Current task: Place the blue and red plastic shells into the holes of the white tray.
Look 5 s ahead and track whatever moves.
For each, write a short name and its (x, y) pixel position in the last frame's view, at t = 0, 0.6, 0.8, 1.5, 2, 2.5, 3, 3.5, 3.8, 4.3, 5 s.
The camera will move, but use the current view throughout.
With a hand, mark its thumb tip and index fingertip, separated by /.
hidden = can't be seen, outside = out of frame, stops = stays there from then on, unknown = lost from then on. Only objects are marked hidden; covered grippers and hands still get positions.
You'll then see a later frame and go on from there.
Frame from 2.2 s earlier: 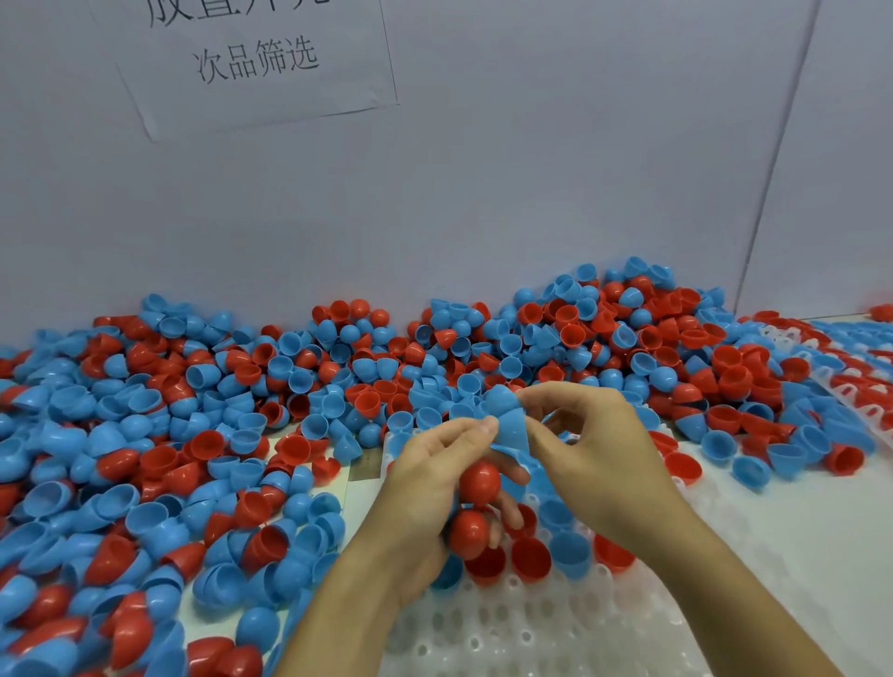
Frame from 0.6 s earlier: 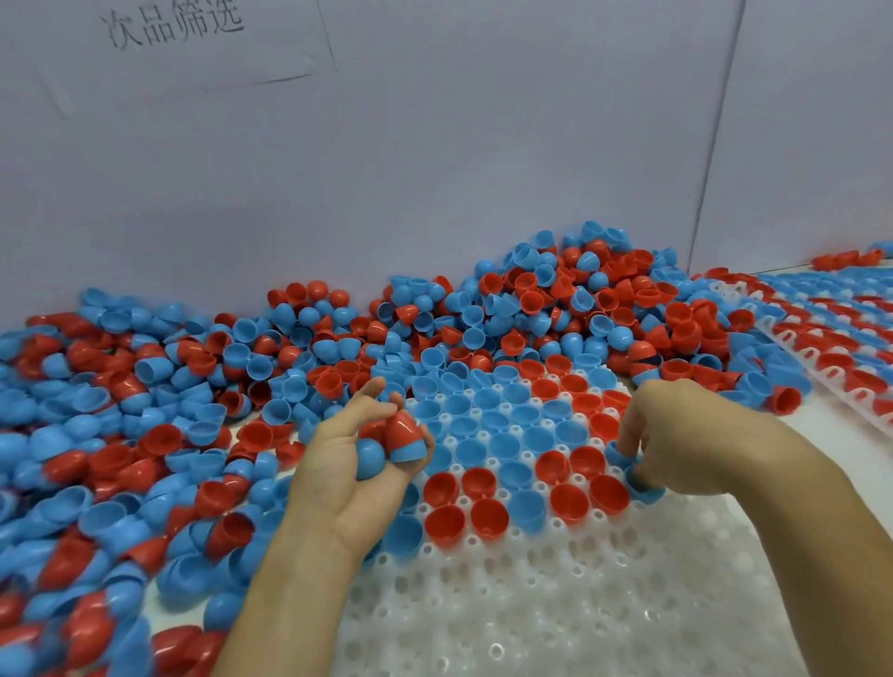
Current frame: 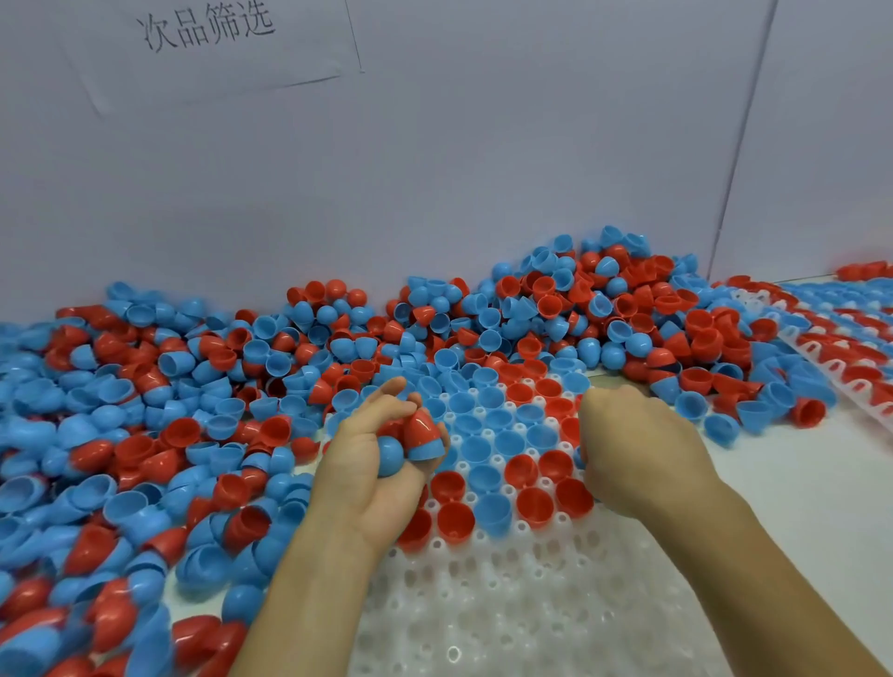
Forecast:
blue plastic shell: (632, 491) (596, 486) hidden hidden hidden (598, 481) stops
red plastic shell: (399, 424) (422, 409) (430, 404) (458, 385) (463, 405) (620, 439) (612, 447) stops
red plastic shell: (420, 430) (426, 426) (446, 412) (488, 389) (464, 433) (640, 465) stops
blue plastic shell: (388, 455) (393, 453) (417, 453) hidden hidden (367, 447) (365, 448) (417, 416) (461, 372) (440, 405) (308, 599)
blue plastic shell: (426, 451) (431, 448) (452, 443) (455, 484) (435, 497) (395, 465) (401, 459) (454, 428) (482, 399) (449, 440) (330, 650)
left hand: (422, 400)/(413, 372) (424, 413)/(421, 376) (441, 398)/(443, 376) (471, 371)/(490, 375) (456, 360)/(490, 395) (372, 350)/(391, 371) (379, 366)/(393, 371) (423, 383)/(448, 357) (452, 370)/(470, 354) (369, 340)/(402, 351) (234, 368)/(264, 352)
right hand: (603, 449)/(599, 438) (575, 440)/(555, 428) (468, 404)/(457, 405) (497, 376)/(481, 393) (472, 409)/(444, 397) (629, 450)/(609, 446) (635, 457)/(590, 445) (448, 420)/(425, 401) (494, 379)/(486, 368) (459, 423)/(441, 425) (291, 623)/(297, 590)

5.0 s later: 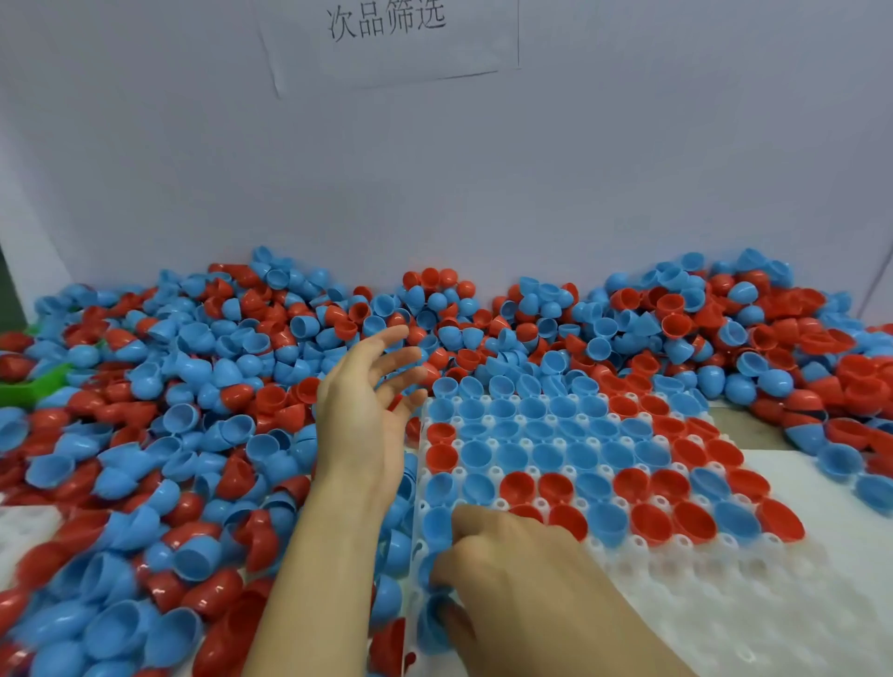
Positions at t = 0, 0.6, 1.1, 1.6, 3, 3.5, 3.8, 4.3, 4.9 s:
blue plastic shell: (434, 569) (440, 552) (445, 538) stops
right hand: (422, 588)/(420, 558) (408, 605)/(399, 586) (460, 561)/(457, 551) (590, 500)/(595, 508) (639, 424)/(629, 431) (634, 426)/(621, 429) stops

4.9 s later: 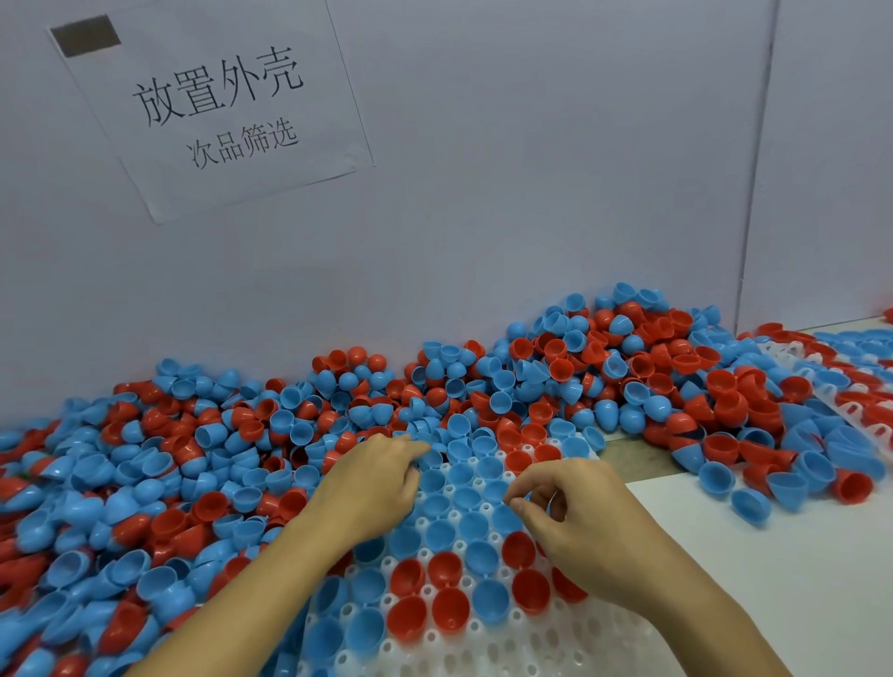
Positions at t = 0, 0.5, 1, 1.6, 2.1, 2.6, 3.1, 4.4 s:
white plastic tray: (486, 631) (486, 631) (486, 631) (491, 583) (518, 575) stops
handful of blue and red shells: hidden hidden hidden hidden hidden (377, 385) (370, 381) (341, 359)
left hand: (408, 452)/(427, 454) (418, 415)/(423, 412) (431, 400)/(427, 402) (412, 386)/(409, 402) (444, 393)/(399, 367) (439, 417)/(402, 383) (421, 412)/(392, 382) (342, 328)/(333, 337)
right hand: (508, 492)/(495, 495) (508, 490)/(494, 492) (597, 457)/(582, 441) (634, 488)/(622, 510) (659, 496)/(673, 538) (650, 486)/(668, 534) (658, 489)/(661, 519) (646, 469)/(653, 506)

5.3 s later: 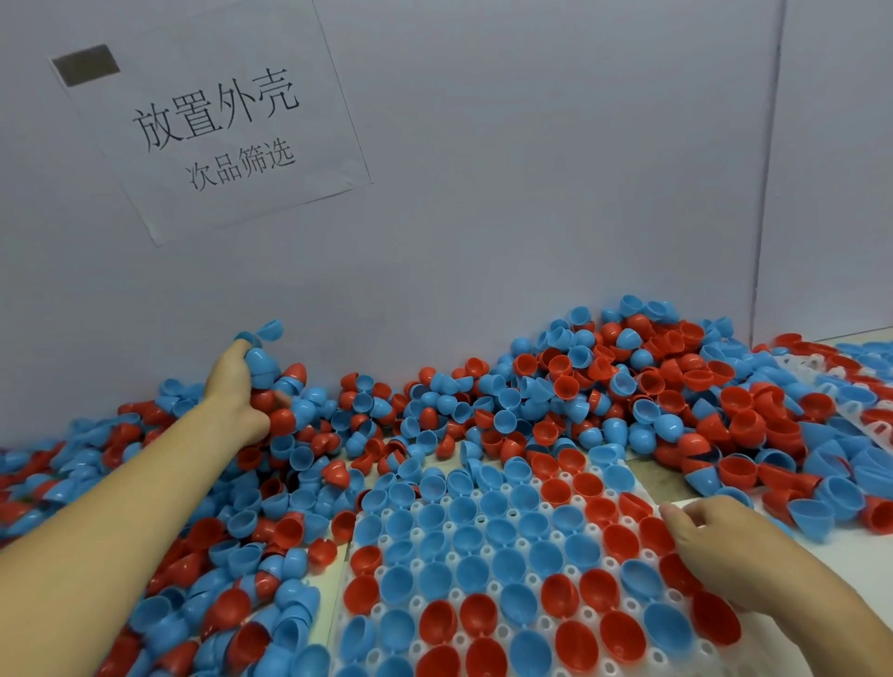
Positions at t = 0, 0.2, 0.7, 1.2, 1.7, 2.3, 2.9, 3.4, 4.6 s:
handful of blue and red shells: (274, 384) (260, 399) (255, 526) (271, 531) (302, 524) (326, 520) (303, 527) (243, 532) (242, 537)
red plastic shell: hidden hidden hidden hidden hidden (360, 478) (338, 446) (471, 438) (410, 567)
red plastic shell: hidden hidden hidden hidden hidden hidden (344, 483) (449, 473) (405, 627)
left hand: (265, 341)/(265, 357) (244, 351)/(254, 370) (201, 470)/(218, 500) (237, 472)/(249, 505) (277, 467)/(334, 473) (291, 460)/(338, 482) (269, 472)/(310, 501) (193, 495)/(205, 549) (193, 490)/(208, 555)
right hand: (659, 504)/(671, 557) (668, 513)/(683, 570) (689, 482)/(674, 490) (484, 453)/(450, 446) (342, 502)/(327, 489) (377, 463)/(369, 464) (349, 464)/(351, 458) (463, 471)/(438, 437) (389, 609)/(365, 603)

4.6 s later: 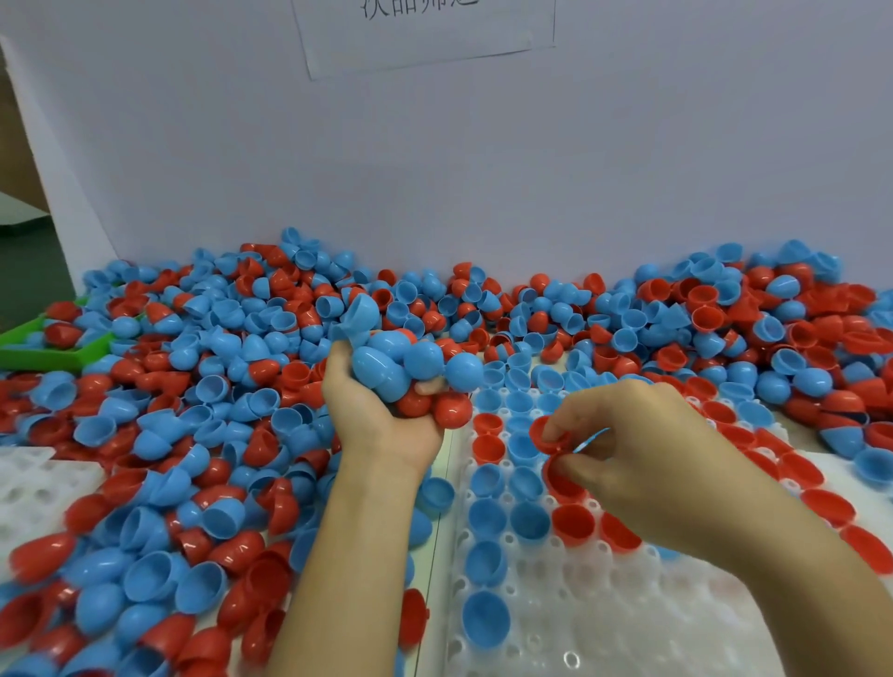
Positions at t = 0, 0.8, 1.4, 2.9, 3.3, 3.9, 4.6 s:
handful of blue and red shells: (405, 366) (403, 364) (405, 364) (417, 370) (423, 370) (432, 371) (458, 376)
red plastic shell: (550, 434) (528, 567) (529, 566) (532, 556) stops
red plastic shell: (564, 475) (539, 624) (538, 626) hidden hidden hidden hidden
blue plastic shell: (423, 360) (424, 359) (424, 360) (433, 364) (442, 367) (454, 371) (505, 361)
blue plastic shell: (465, 371) (464, 371) (465, 373) (469, 379) (475, 383) (485, 390) (513, 399)
left hand: (365, 313)/(378, 371) (363, 315)/(388, 365) (361, 318)/(387, 362) (375, 319)/(402, 360) unknown
right hand: (545, 457)/(526, 445) (530, 602)/(542, 592) (513, 589)/(511, 580) (597, 370)/(591, 372) unknown

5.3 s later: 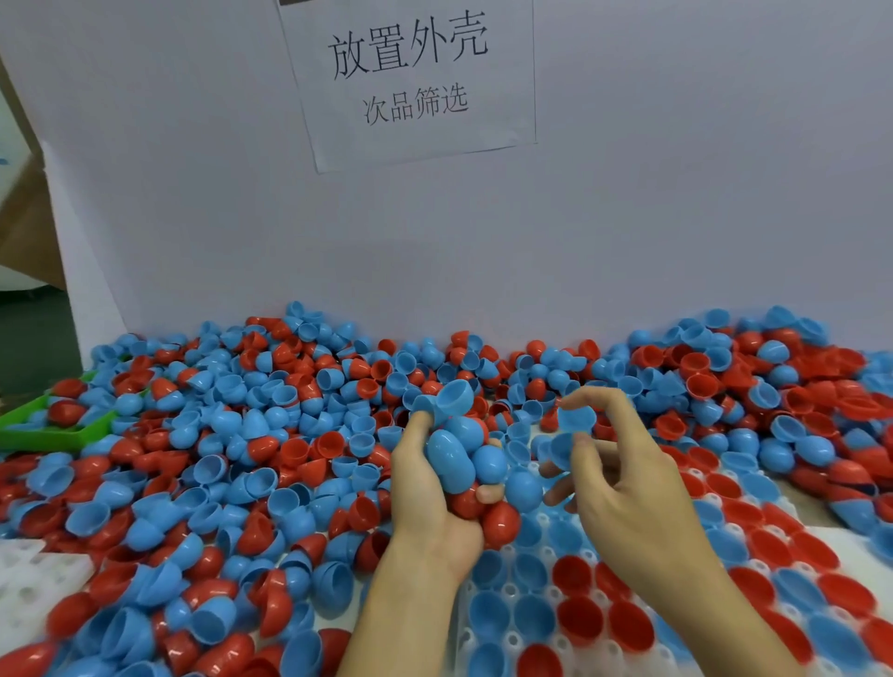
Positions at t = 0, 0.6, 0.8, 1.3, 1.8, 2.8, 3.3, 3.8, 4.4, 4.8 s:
handful of blue and red shells: (472, 461) (472, 458) (469, 458) (468, 458) (469, 459) (492, 459) (491, 460) (489, 460) (502, 466) (494, 462)
blue plastic shell: (576, 417) (554, 437) (575, 423) (580, 423) (577, 434) (588, 612) outside outside outside outside
blue plastic shell: (564, 451) (573, 469) (579, 461) (580, 457) (588, 510) (610, 658) outside stops
blue plastic shell: (523, 490) (522, 490) (521, 488) (520, 488) (521, 489) (545, 500) (544, 499) (543, 499) (561, 514) (560, 473)
left hand: (438, 394)/(480, 426) (436, 393)/(483, 422) (433, 393)/(474, 427) (435, 394)/(474, 427) (433, 394)/(476, 424) (457, 396)/(501, 436) unknown
right hand: (573, 436)/(554, 409) (561, 466)/(541, 455) (566, 452)/(558, 430) (582, 449)/(578, 426) (582, 421)/(567, 438) (585, 632)/(573, 590) (561, 654)/(578, 654) outside/(586, 658) (550, 496)/(540, 474) (578, 475)/(563, 452)

